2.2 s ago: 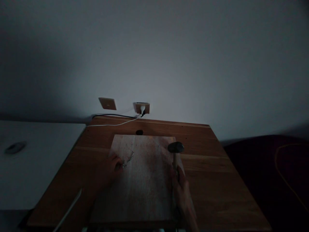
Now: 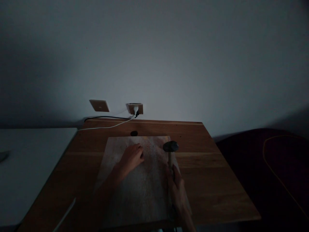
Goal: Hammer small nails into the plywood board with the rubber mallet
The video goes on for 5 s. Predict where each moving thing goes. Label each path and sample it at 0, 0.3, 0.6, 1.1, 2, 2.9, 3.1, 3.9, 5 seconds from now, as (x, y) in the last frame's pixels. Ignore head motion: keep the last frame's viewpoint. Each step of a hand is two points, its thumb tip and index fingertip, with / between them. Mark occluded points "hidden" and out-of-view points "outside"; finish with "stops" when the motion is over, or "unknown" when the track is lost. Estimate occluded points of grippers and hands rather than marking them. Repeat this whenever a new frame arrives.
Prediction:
rubber mallet with wooden handle: (170, 162) (170, 162) (171, 162) (171, 161) (171, 161) (170, 161) (165, 158) (155, 158) (166, 164)
small metal nail: (142, 148) (145, 147) (146, 143) (146, 144) (149, 145) (149, 145) (148, 145) hidden hidden
left hand: (141, 155)/(142, 157) (144, 149)/(145, 149) (145, 146)/(148, 142) (145, 145)/(147, 146) (148, 147)/(150, 146) (146, 146)/(147, 146) (145, 147)/(147, 147) (151, 149)/(145, 136) (123, 163)/(124, 163)
right hand: (167, 167)/(165, 167) (167, 167)/(165, 167) (168, 167)/(165, 166) (168, 167)/(165, 165) (168, 167)/(165, 165) (166, 168)/(164, 165) (162, 165)/(161, 162) (153, 164)/(152, 163) (164, 171)/(163, 166)

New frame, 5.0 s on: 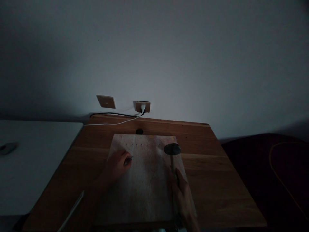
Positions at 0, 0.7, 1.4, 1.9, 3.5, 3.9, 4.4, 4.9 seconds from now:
small metal nail: hidden hidden (118, 157) (141, 147) (149, 145) stops
left hand: (129, 161)/(130, 161) (121, 158)/(121, 158) (118, 158)/(118, 158) (138, 149)/(142, 148) (148, 145)/(147, 145) (148, 144)/(147, 146) (148, 145)/(150, 144) (147, 145)/(148, 146)

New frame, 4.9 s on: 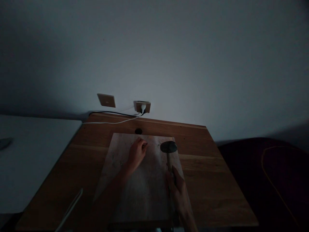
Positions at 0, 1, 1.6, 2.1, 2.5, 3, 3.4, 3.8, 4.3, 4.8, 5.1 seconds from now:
rubber mallet with wooden handle: (169, 162) (151, 156) (156, 156) (160, 163) (159, 168) stops
small metal nail: hidden hidden hidden hidden hidden hidden (117, 162) (133, 144) (142, 140) stops
left hand: (146, 144)/(147, 146) (145, 147)/(146, 138) (146, 145)/(147, 142) (132, 159)/(137, 153) (112, 167)/(116, 157) (111, 166)/(118, 162) (111, 165)/(118, 162) (129, 148)/(134, 145) (137, 143)/(143, 140) stops
right hand: (166, 170)/(164, 169) (149, 163)/(148, 159) (152, 162)/(152, 159) (158, 172)/(157, 168) (159, 178)/(157, 171) stops

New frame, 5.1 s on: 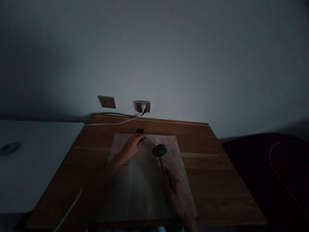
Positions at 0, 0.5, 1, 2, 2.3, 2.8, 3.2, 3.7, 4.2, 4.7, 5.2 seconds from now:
rubber mallet with wooden handle: (162, 166) (162, 166) (162, 166) (163, 166) (162, 165) (163, 166) (162, 166) (162, 166) (148, 157) (157, 161) (158, 165)
left hand: (141, 141)/(146, 139) (141, 141)/(144, 140) (142, 141)/(146, 140) (142, 143)/(143, 143) (141, 144)/(144, 142) (142, 144)/(142, 143) (143, 145)/(141, 143) (143, 145)/(142, 144) (143, 150)/(146, 136) (143, 145)/(142, 143) (142, 144)/(142, 145)
right hand: (163, 175)/(160, 170) (163, 175)/(164, 170) (163, 175)/(163, 169) (163, 176)/(166, 171) (163, 175)/(165, 170) (163, 176)/(166, 170) (163, 175)/(164, 170) (163, 176)/(164, 170) (146, 163)/(146, 159) (155, 170)/(156, 165) (157, 173)/(156, 167)

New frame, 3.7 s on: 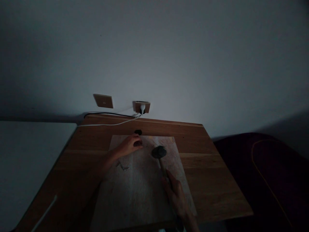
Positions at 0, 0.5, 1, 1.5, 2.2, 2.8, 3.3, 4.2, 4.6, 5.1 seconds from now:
rubber mallet with wooden handle: (162, 168) (149, 160) (158, 163) (159, 167) stops
small metal nail: hidden hidden hidden hidden (120, 164) (130, 150) (136, 143) (135, 142) (137, 144) (138, 144)
left hand: (142, 147)/(141, 145) (142, 152)/(146, 138) (142, 146)/(141, 145) (142, 146)/(141, 146) (115, 168)/(120, 166) (126, 153)/(131, 152) (136, 146)/(136, 145) (134, 144)/(136, 144) (136, 146)/(138, 147) (137, 146)/(138, 144)
right hand: (164, 178)/(164, 171) (148, 166)/(146, 161) (157, 173)/(156, 167) (159, 176)/(156, 169) stops

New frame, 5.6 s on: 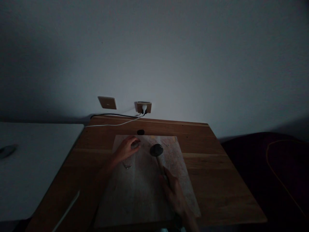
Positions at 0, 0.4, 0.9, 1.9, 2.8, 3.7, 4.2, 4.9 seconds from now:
rubber mallet with wooden handle: (160, 166) (153, 159) (146, 157) (155, 167) (157, 167) (156, 166) (155, 166) (146, 157)
small metal nail: hidden hidden hidden (126, 167) (134, 142) (135, 144) stops
left hand: (139, 146)/(139, 143) (138, 145)/(139, 144) (142, 152)/(140, 136) (120, 169)/(128, 166) (132, 144)/(134, 144) (134, 145)/(135, 143) (133, 145)/(134, 144) (132, 145)/(134, 145)
right hand: (160, 174)/(157, 168) (151, 166)/(151, 160) (145, 163)/(143, 159) (155, 177)/(153, 169) (156, 175)/(153, 169) (155, 175)/(154, 169) (154, 174)/(152, 168) (143, 164)/(143, 158)

